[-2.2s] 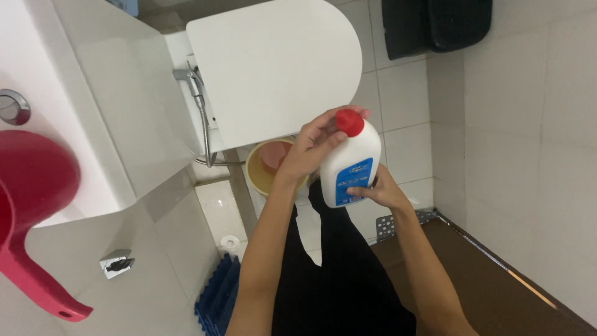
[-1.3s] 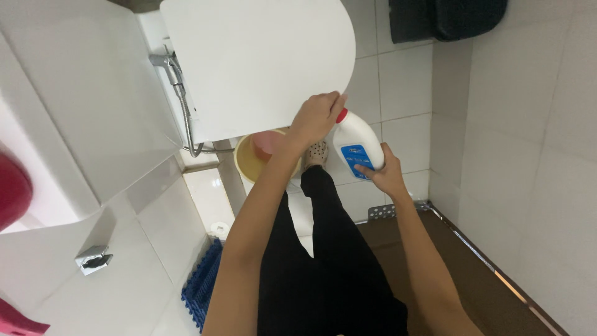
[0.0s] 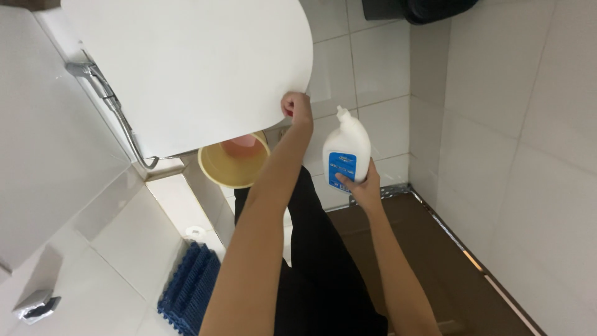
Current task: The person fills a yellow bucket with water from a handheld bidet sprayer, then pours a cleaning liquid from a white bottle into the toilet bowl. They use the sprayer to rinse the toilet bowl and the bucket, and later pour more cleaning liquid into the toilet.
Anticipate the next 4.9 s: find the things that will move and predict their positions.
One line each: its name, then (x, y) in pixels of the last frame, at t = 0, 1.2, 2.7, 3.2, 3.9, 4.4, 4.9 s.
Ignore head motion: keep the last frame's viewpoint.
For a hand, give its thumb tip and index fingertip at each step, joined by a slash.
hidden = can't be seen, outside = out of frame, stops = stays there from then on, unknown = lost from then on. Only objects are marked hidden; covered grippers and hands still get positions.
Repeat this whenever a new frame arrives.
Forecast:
white cleaner bottle with blue label: (346, 153) (316, 160) (273, 153) (257, 162) (301, 169) (287, 178) (256, 175)
red bottle cap: (289, 111) hidden (216, 177) (203, 179) (194, 172) (196, 181) (189, 184)
white toilet lid: (194, 63) (173, 79) (42, 127) stops
left hand: (284, 102)/(286, 111) (231, 188)/(247, 167) (212, 169)/(217, 158) (206, 175)/(204, 165) (206, 172)/(196, 160) (206, 183)/(199, 172) (198, 187)/(193, 174)
right hand: (337, 174)/(353, 154) (307, 187)/(322, 166) (265, 173)/(289, 160) (254, 182)/(273, 164) (295, 186)/(315, 175) (280, 195)/(299, 185) (251, 194)/(268, 181)

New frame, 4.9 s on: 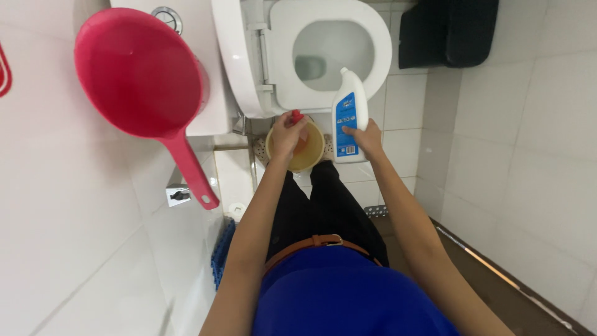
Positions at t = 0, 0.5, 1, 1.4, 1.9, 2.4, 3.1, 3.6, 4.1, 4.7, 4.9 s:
white cleaner bottle with blue label: (350, 116) (354, 118) (353, 116) (389, 105) (405, 101) (374, 86) (375, 93) (399, 76) (398, 106) (371, 89) (375, 89)
red bottle cap: (296, 117) (295, 115) (302, 125) (319, 119) (341, 100) (336, 103) stops
left hand: (305, 118)/(299, 112) (305, 117)/(300, 112) (312, 128)/(305, 122) (329, 121)/(321, 116) (352, 100)/(341, 98) (347, 105)/(337, 100) (349, 106)/(339, 101) (349, 106)/(339, 103) stops
right hand: (344, 128)/(354, 124) (346, 127)/(354, 125) (349, 127)/(357, 121) (386, 118)/(402, 109) (407, 112)/(417, 98) (383, 100)/(387, 81) (382, 107)/(388, 89) (395, 91)/(408, 83) (395, 119)/(409, 110) (371, 106)/(384, 95) (372, 107)/(386, 97)

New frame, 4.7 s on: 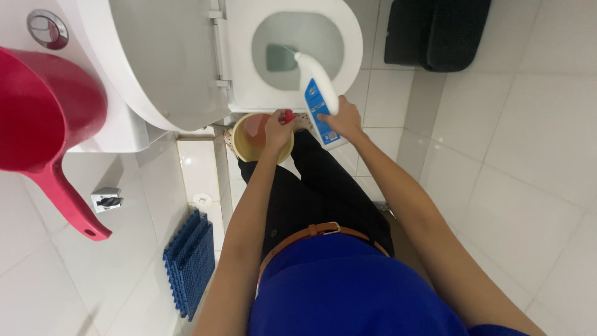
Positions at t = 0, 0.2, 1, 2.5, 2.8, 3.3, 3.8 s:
white cleaner bottle with blue label: (320, 98) (324, 98) (340, 123) (328, 102) (318, 107) (308, 116) (319, 115)
red bottle cap: (287, 116) (286, 115) (280, 115) (310, 55) (302, 74) (286, 105) (290, 91)
left hand: (298, 120)/(290, 113) (296, 119)/(288, 112) (291, 116)/(280, 113) (315, 67)/(314, 39) (324, 80)/(329, 58) (305, 128)/(311, 55) (316, 96)/(303, 78)
right hand: (319, 117)/(335, 104) (320, 117)/(337, 106) (339, 137)/(356, 124) (323, 131)/(336, 112) (311, 132)/(325, 103) (303, 136)/(314, 105) (310, 135)/(326, 112)

